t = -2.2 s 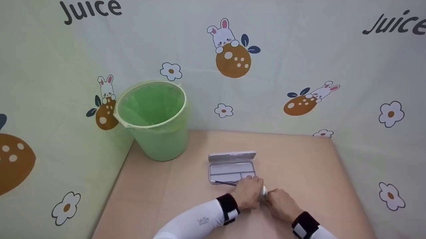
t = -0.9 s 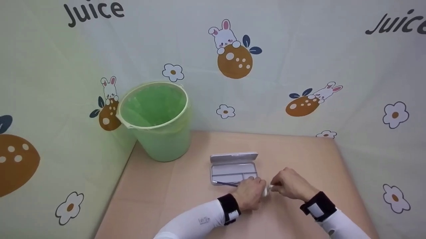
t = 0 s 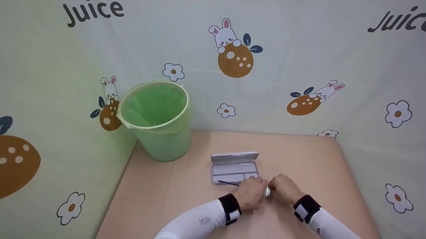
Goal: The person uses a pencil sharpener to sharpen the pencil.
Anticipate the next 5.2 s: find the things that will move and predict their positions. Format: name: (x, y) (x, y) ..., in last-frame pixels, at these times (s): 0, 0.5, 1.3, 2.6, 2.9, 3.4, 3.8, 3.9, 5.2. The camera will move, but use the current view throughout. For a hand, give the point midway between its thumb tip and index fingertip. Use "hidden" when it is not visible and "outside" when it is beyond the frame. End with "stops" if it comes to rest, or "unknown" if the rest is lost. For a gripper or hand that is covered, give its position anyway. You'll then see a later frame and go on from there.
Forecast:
white hand-crank pencil sharpener: (264, 192) (265, 193) (266, 193) (266, 192) (265, 191) (263, 191) (258, 190) (258, 190) (255, 189)
left hand: (259, 196) (257, 197) (258, 197) (259, 196) (259, 195) (256, 194) (242, 192) stops
right hand: (270, 194) (265, 208) (271, 209) (268, 199) (267, 201) (268, 197) (255, 191) (253, 191) (249, 192)

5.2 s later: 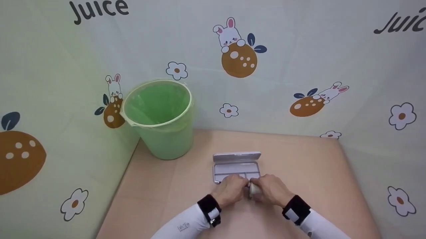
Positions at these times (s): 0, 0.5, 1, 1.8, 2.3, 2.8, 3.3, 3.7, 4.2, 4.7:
dark blue pencil: (234, 185) (233, 185) (231, 185) (225, 184) (232, 172) (231, 163) (234, 154) (235, 158) (235, 166) (235, 166)
white hand-crank pencil sharpener: (256, 190) (257, 191) (256, 191) (265, 189) stops
left hand: (241, 190) (240, 190) (239, 191) (230, 188) (233, 175) (233, 165) (234, 156) (236, 160) (238, 168) (234, 169)
right hand: (250, 192) (251, 191) (251, 193) (259, 190) stops

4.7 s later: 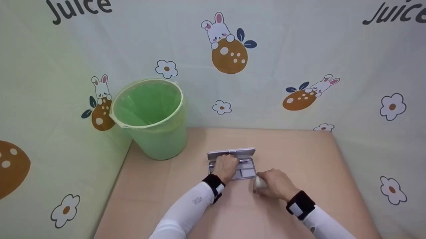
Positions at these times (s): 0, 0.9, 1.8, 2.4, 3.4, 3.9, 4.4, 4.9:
white hand-crank pencil sharpener: (261, 184) (261, 184) (259, 182) (256, 174) (258, 164) stops
left hand: (230, 166) (229, 168) (233, 179) (237, 171) (249, 167) stops
right hand: (255, 186) (255, 186) (253, 185) (249, 173) (252, 164) stops

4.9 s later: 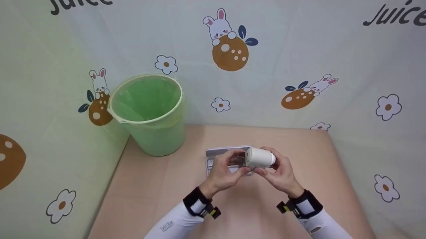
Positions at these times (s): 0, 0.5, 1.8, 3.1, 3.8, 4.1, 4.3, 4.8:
clear plastic shavings drawer: (240, 161) (238, 162) (241, 156) (196, 118) (160, 95) (154, 93) (153, 96) (156, 98)
left hand: (246, 163) (246, 164) (235, 158) (190, 121) (154, 97) (149, 95) (149, 98) (154, 103)

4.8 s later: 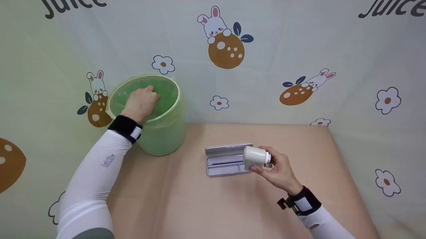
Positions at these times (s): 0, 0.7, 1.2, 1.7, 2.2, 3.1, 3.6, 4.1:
clear plastic shavings drawer: (154, 98) (154, 96) (154, 94) (154, 97) (170, 90) (234, 145) (237, 151) (236, 157)
left hand: (152, 103) (153, 104) (153, 101) (151, 100) (166, 92) (227, 146) (232, 153) (237, 161)

